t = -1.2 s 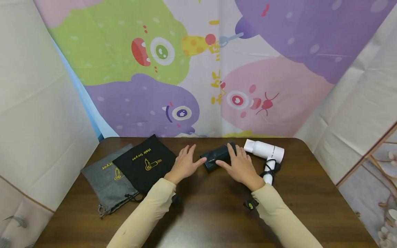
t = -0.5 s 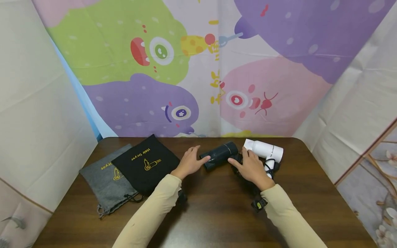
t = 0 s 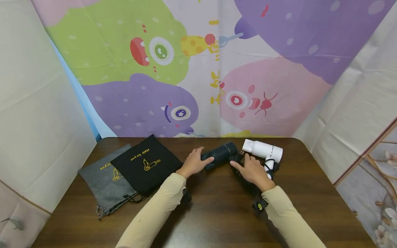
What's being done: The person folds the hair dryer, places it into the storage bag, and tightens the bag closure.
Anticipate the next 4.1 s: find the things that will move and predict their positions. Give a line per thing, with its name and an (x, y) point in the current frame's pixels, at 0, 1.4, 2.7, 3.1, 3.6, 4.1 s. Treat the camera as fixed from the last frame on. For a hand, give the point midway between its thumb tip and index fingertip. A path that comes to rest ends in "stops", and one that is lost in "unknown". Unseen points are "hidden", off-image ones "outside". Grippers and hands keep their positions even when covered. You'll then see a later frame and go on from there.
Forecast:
dark teal hair dryer: (223, 154) (223, 154) (221, 153) (219, 151) (214, 151) (210, 152)
left hand: (206, 151) (209, 154) (205, 155) (203, 154) (198, 155) (193, 156)
right hand: (235, 156) (235, 166) (232, 163) (231, 162) (226, 162) (223, 163)

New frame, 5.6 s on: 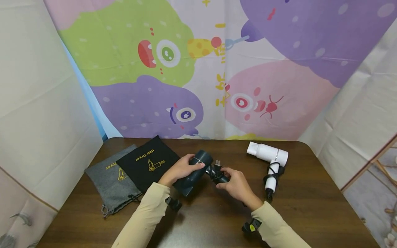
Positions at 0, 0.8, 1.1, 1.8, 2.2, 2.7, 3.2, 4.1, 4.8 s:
right hand: (215, 175) (216, 176) (216, 176) (216, 171) (215, 171) (215, 171) (215, 168) (216, 166) (215, 161)

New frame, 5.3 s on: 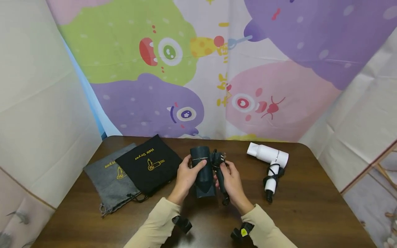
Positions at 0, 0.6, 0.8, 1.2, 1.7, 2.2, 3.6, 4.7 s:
left hand: (198, 155) (195, 159) (194, 159) (190, 158) (190, 161) (189, 161) (169, 170) (166, 176)
right hand: (218, 161) (215, 162) (215, 164) (214, 171) (213, 174) (215, 174) (219, 175) (220, 177)

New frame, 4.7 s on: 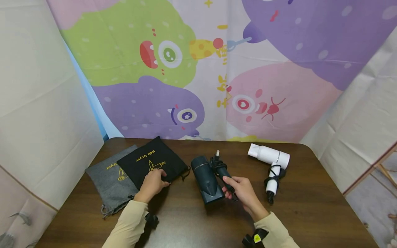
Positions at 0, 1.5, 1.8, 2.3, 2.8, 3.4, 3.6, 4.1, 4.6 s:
dark teal hair dryer: (209, 179) (201, 186) (199, 187) (197, 191) (197, 193) (196, 194) (194, 194) (194, 191) (191, 192)
black drawstring storage bag: (152, 165) (157, 165) (161, 166) (164, 170) (164, 171) (168, 171) (170, 170) (170, 168) (172, 166)
left hand: (167, 177) (175, 165) (181, 164) (189, 167) (189, 168) (193, 165) (191, 167) (190, 163) (192, 158)
right hand: (220, 178) (211, 183) (209, 184) (206, 186) (205, 187) (204, 188) (203, 188) (202, 185) (198, 184)

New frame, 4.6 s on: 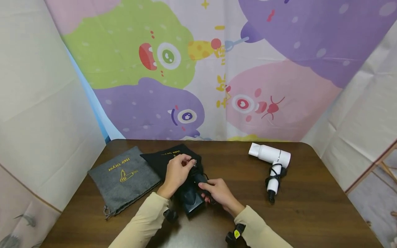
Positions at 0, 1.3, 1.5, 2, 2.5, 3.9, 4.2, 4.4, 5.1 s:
dark teal hair dryer: (192, 192) (193, 183) (193, 181) (196, 184) hidden hidden hidden hidden hidden
black drawstring storage bag: (172, 166) (187, 162) (193, 160) (190, 165) (188, 161) (184, 167) stops
left hand: (192, 158) (186, 171) (181, 171) (191, 173) (205, 167) (204, 177) (199, 171) (199, 171) (202, 174)
right hand: (198, 184) (199, 177) (201, 175) stops

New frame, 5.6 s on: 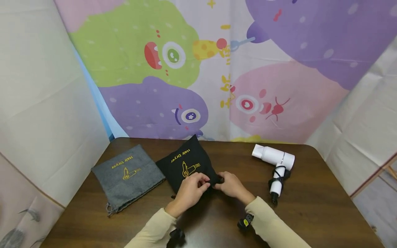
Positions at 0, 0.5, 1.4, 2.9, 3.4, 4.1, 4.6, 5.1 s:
left hand: (207, 180) (204, 184) (187, 184) (173, 191) (178, 191) (182, 192) (171, 202) (174, 193)
right hand: (213, 177) (215, 178) (221, 180) (221, 181) (219, 180) (219, 182) (221, 188) (220, 187)

